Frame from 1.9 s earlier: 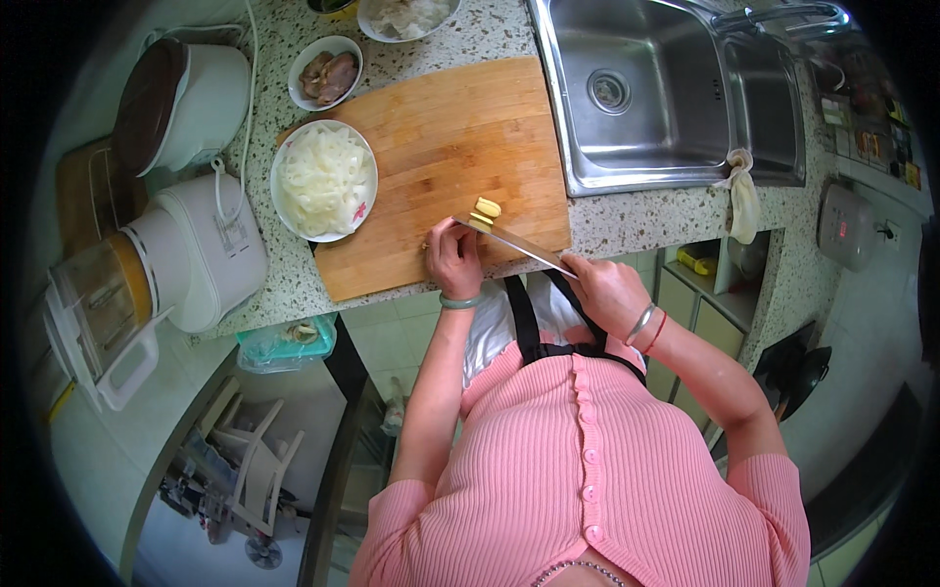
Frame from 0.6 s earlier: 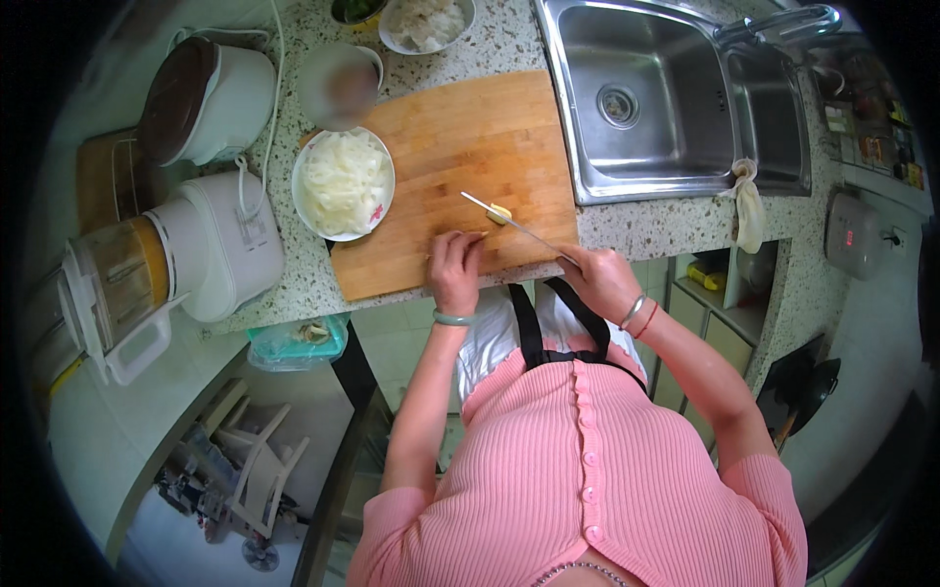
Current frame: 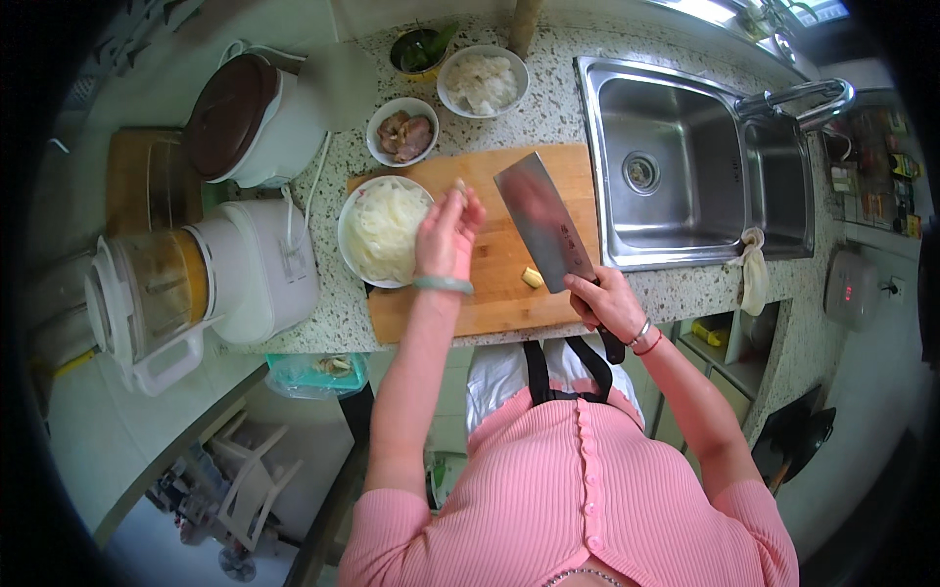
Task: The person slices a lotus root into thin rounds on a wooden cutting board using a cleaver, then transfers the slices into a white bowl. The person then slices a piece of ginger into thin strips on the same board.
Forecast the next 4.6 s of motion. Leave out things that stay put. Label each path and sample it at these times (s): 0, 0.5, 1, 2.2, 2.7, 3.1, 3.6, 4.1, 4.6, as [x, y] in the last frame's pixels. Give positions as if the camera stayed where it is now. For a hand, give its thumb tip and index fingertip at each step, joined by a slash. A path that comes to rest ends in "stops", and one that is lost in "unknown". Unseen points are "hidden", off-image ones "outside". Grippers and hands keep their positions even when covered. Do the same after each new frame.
steel cleaver with black handle: [554, 239] [542, 202] [577, 252] [565, 305] stops
left hand: [453, 192]/[458, 181] [393, 61]/[391, 64] [530, 274]/[528, 261] [527, 282]/[523, 282] stops
right hand: [567, 276]/[573, 293] [549, 239]/[551, 258] [594, 288]/[596, 300] [601, 340]/[601, 328] [590, 339]/[590, 328] [598, 343]/[599, 334] [585, 335]/[591, 331] [593, 345]/[596, 342] [592, 339]/[596, 337]

